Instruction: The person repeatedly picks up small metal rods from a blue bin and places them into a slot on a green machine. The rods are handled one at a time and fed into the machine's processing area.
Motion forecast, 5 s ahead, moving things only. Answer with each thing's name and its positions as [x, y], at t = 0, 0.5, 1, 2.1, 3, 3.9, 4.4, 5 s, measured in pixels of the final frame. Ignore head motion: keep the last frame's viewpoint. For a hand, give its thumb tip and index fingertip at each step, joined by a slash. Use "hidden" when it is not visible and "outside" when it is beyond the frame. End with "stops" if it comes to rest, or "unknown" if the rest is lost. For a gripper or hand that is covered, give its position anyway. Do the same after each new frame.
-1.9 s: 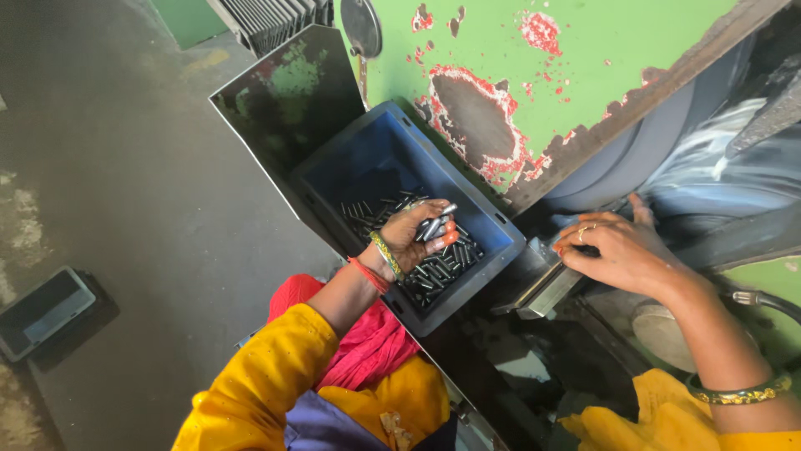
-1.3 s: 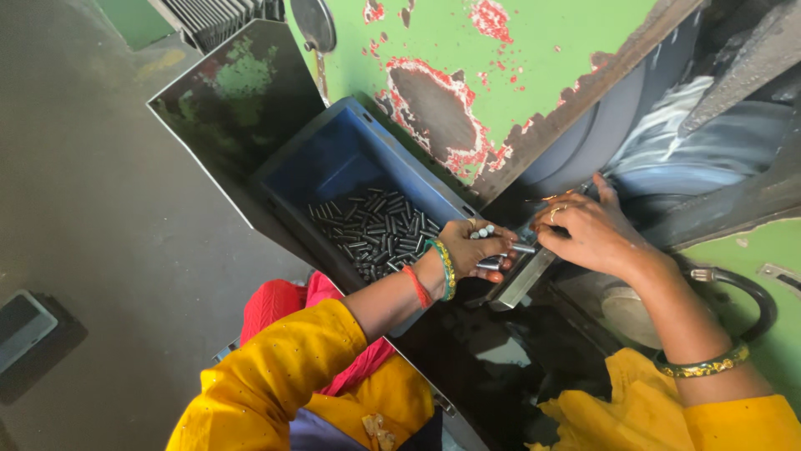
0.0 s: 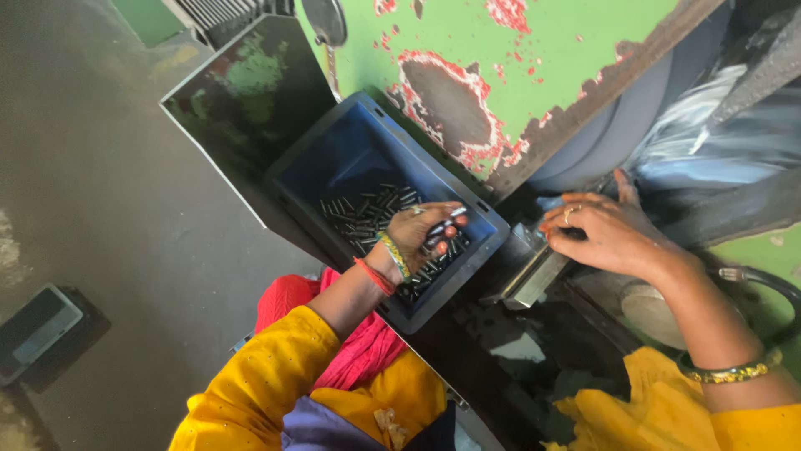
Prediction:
handful of small metal rods: [444, 227] [513, 244] [517, 242] [479, 237] [520, 251] [451, 221] [512, 245] [469, 214]
left hand: [448, 210]/[459, 208] [520, 235]/[532, 237] [536, 231]/[535, 242] [490, 231]/[498, 222] [535, 233]/[542, 238] [453, 201]/[475, 202] [542, 258]/[533, 252] [478, 184]/[497, 194]

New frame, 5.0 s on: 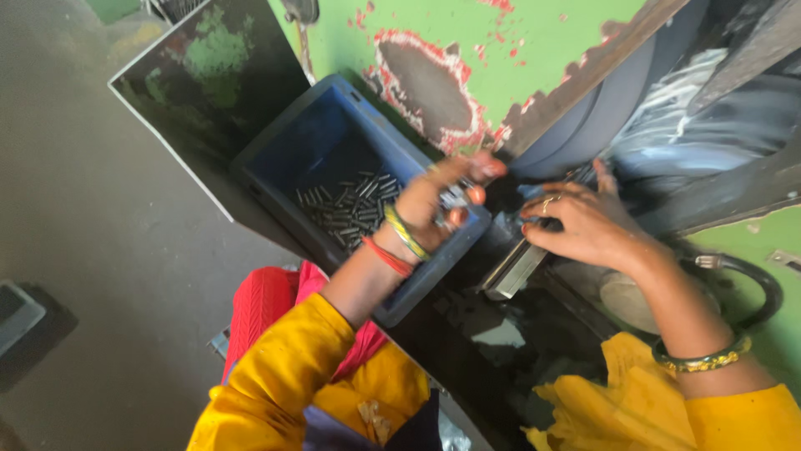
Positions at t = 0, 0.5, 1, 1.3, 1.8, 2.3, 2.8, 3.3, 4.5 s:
handful of small metal rods: [454, 200] [412, 222] [510, 223] [507, 222] [395, 225] [461, 232] [509, 235] [494, 236] [497, 247]
left hand: [463, 170]/[482, 179] [409, 198]/[422, 200] [531, 233]/[517, 224] [508, 196]/[520, 206] [396, 216]/[401, 202] [474, 236]/[478, 219] [510, 220]/[522, 214] [503, 246]/[509, 225] [503, 251]/[503, 228]
right hand: [529, 238]/[527, 224] [535, 229]/[532, 220] [539, 221]/[535, 212] [529, 244]/[527, 219] [536, 239]/[530, 223] [538, 230]/[535, 218] [527, 236]/[528, 218] [536, 235]/[532, 223] [538, 229]/[533, 223]

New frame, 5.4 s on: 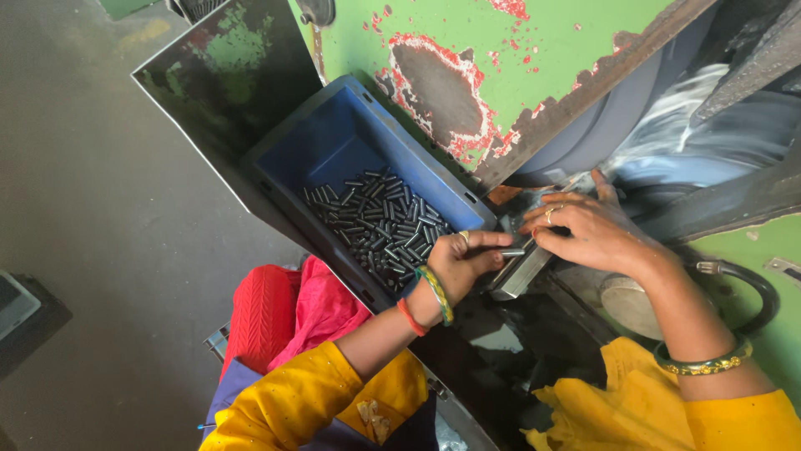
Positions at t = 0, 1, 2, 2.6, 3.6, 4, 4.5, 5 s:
handful of small metal rods: hidden hidden hidden hidden [489, 255] [501, 234] [492, 247] [487, 243]
left hand: [501, 259]/[511, 240] [393, 263]/[382, 232] [361, 251]/[365, 199] [385, 220]/[380, 204] [515, 248]/[517, 243] [508, 215]/[518, 218] [504, 259]/[504, 245] [486, 237]/[500, 223]
right hand: [540, 239]/[527, 233] [531, 234]/[524, 224] [524, 233]/[523, 228] [528, 233]/[530, 229] [538, 228]/[537, 222] [520, 245]/[527, 219] [531, 238]/[525, 227] [527, 248]/[521, 231]

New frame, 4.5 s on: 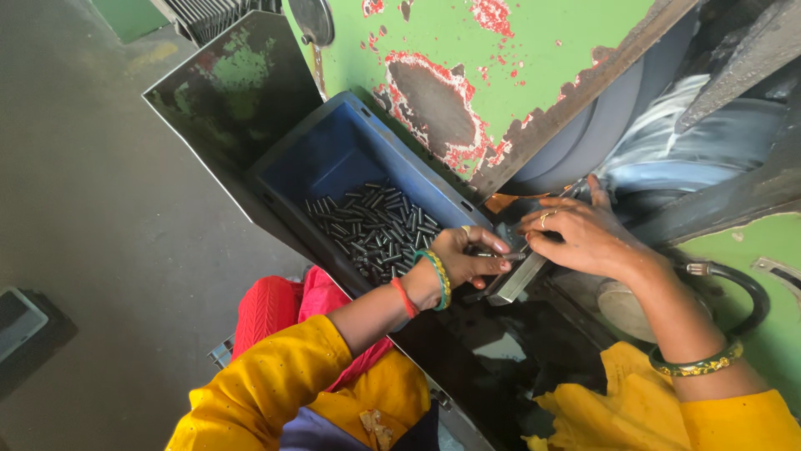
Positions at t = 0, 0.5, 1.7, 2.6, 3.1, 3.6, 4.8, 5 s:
handful of small metal rods: [493, 254] [489, 250] [495, 245] [502, 250] [508, 242] hidden hidden hidden
left hand: [505, 265]/[505, 252] [488, 245]/[501, 230] [495, 255]/[503, 232] [502, 258]/[507, 241] [510, 252]/[515, 227] [431, 222]/[413, 214] [385, 246]/[393, 219] [384, 243]/[384, 219]

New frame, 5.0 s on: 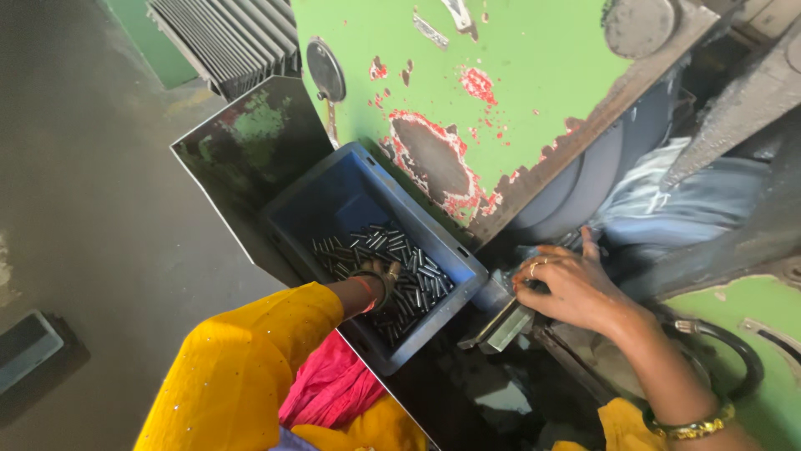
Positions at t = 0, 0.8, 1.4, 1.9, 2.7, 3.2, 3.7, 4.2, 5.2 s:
handful of small metal rods: hidden [398, 253] [438, 284] [497, 298] [482, 303] [489, 306] [492, 303] [477, 292] [496, 309]
left hand: [387, 288]/[389, 265] [399, 240]/[407, 240] [449, 275]/[456, 264] [513, 295]/[513, 293] [499, 322]/[504, 309] [501, 324]/[507, 306] [504, 323]/[518, 296] [472, 276]/[495, 270] [497, 295]/[514, 296]
right hand: [520, 298]/[519, 284] [523, 296]/[523, 286] [529, 295]/[529, 285] [534, 283]/[523, 282] [534, 299]/[533, 288] [533, 295]/[531, 292] [536, 279]/[533, 285] [512, 309]/[513, 290] [517, 311]/[518, 288]

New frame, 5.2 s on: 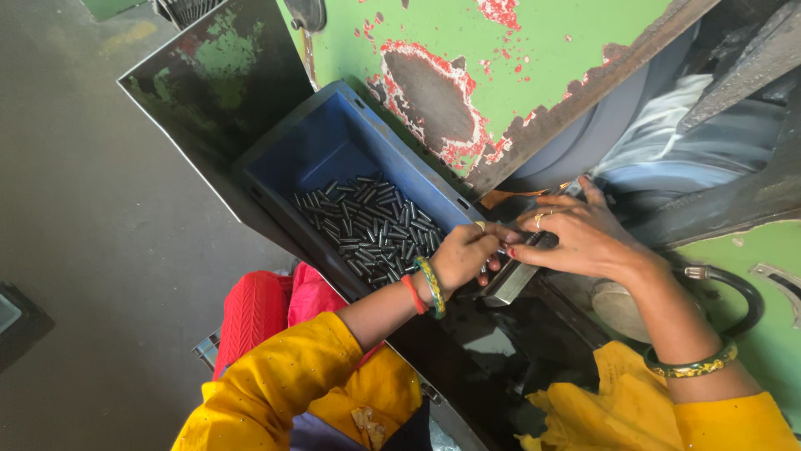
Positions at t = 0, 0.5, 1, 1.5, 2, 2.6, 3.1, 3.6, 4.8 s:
handful of small metal rods: [496, 254] [464, 244] [499, 251] [407, 231] [482, 253] [461, 243] [501, 246] [403, 227] hidden
left hand: [498, 240]/[515, 241] [461, 232]/[471, 231] [500, 231]/[512, 241] [402, 208]/[423, 203] [487, 257]/[491, 247] [462, 230]/[479, 219] [502, 247]/[507, 254] [404, 211]/[402, 199] [411, 212]/[404, 200]
right hand: [518, 255]/[518, 232] [524, 244]/[517, 231] [519, 250]/[521, 232] [525, 251]/[520, 236] [528, 238]/[523, 230] [526, 249]/[516, 233] [525, 243]/[518, 233] [523, 249]/[518, 235] [524, 249]/[515, 238]

